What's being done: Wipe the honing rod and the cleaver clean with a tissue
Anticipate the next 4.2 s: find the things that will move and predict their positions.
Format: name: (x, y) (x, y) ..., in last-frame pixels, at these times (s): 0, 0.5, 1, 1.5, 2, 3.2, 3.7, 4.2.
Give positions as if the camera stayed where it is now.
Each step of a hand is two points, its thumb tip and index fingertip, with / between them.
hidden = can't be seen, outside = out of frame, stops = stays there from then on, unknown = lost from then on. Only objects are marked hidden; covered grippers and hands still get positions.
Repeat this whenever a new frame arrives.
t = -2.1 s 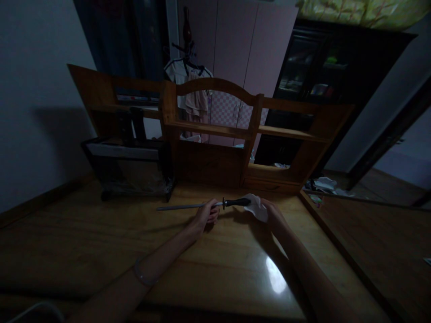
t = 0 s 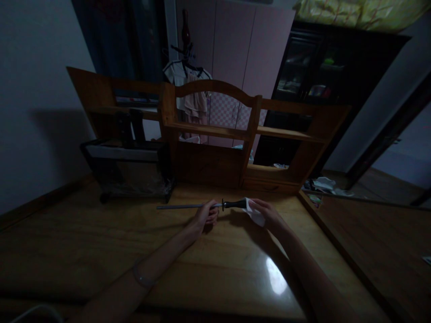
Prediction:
white tissue: (255, 213) (251, 208) (255, 211) (252, 213) (253, 216) (249, 201) (241, 210) (245, 213)
right hand: (252, 203)/(247, 202) (251, 201)/(249, 204) (254, 199)/(250, 203) (250, 201)/(246, 207) (251, 201)/(244, 206) (254, 200)/(247, 197) (243, 207)/(236, 206) (244, 206)/(242, 213)

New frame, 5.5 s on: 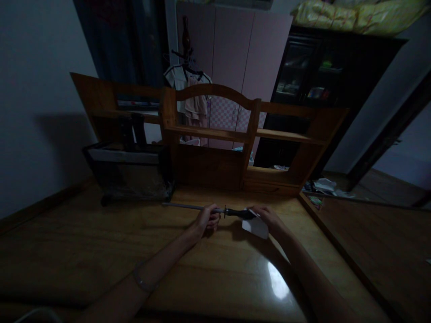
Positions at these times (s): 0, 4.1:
white tissue: (255, 225) (257, 203)
left hand: (219, 206)/(210, 216) (227, 210)/(220, 217)
right hand: (250, 208)/(247, 214) (260, 204)/(255, 194)

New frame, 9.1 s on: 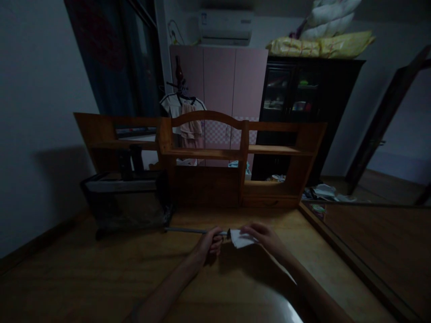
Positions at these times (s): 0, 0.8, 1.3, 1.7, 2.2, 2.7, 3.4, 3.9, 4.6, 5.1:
white tissue: (242, 238) (247, 236) (251, 232) (249, 228) (251, 222) (256, 228) stops
left hand: (223, 227)/(215, 240) (227, 228)/(218, 240) (229, 228)/(224, 239) (228, 225)/(223, 234) (227, 228)/(220, 238) (231, 229)/(223, 241) (230, 228)/(223, 239) (225, 225)/(218, 236) (222, 225)/(213, 235) (223, 224)/(214, 236)
right hand: (249, 227)/(243, 232) (251, 228)/(247, 231) (254, 227)/(248, 230) (253, 225)/(247, 226) (256, 220)/(251, 221) (256, 224)/(251, 230) (259, 220)/(255, 227) (262, 215)/(253, 219) (255, 227)/(250, 226) (259, 223)/(254, 222)

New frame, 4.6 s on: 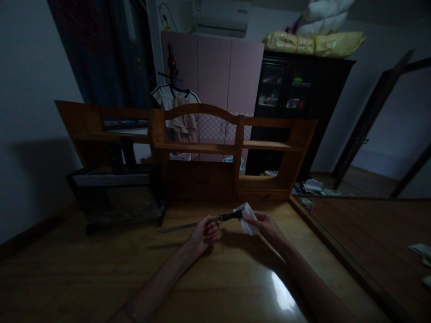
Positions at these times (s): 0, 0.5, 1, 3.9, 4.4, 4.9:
white tissue: (247, 219) (250, 220) (262, 206) (232, 217) (233, 219) (242, 218)
right hand: (248, 219)/(243, 217) (252, 215)/(247, 214) (269, 205)/(263, 205) (244, 221)/(238, 210) (242, 216)/(248, 198) (249, 212)/(247, 213)

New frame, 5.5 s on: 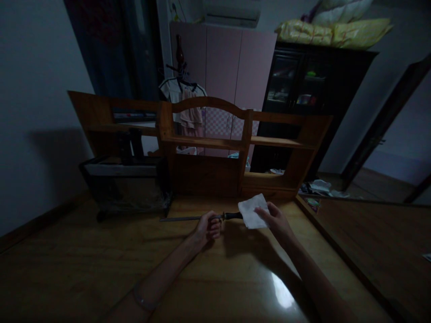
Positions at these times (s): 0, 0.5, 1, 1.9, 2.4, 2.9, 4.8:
steel honing rod with black handle: (204, 217) (205, 219) (209, 219) (211, 222) hidden hidden hidden
white tissue: (254, 212) (247, 223) (246, 227) (247, 230) (249, 225) (250, 218) (247, 225)
left hand: (218, 214)/(211, 223) (220, 214)/(214, 224) (222, 217)/(216, 226) (227, 219)/(219, 229) unknown
right hand: (259, 209)/(259, 208) (254, 213)/(260, 198) (248, 219)/(244, 227) (247, 219)/(250, 232) (250, 215)/(251, 227) (252, 211)/(249, 219) (247, 220)/(240, 218)

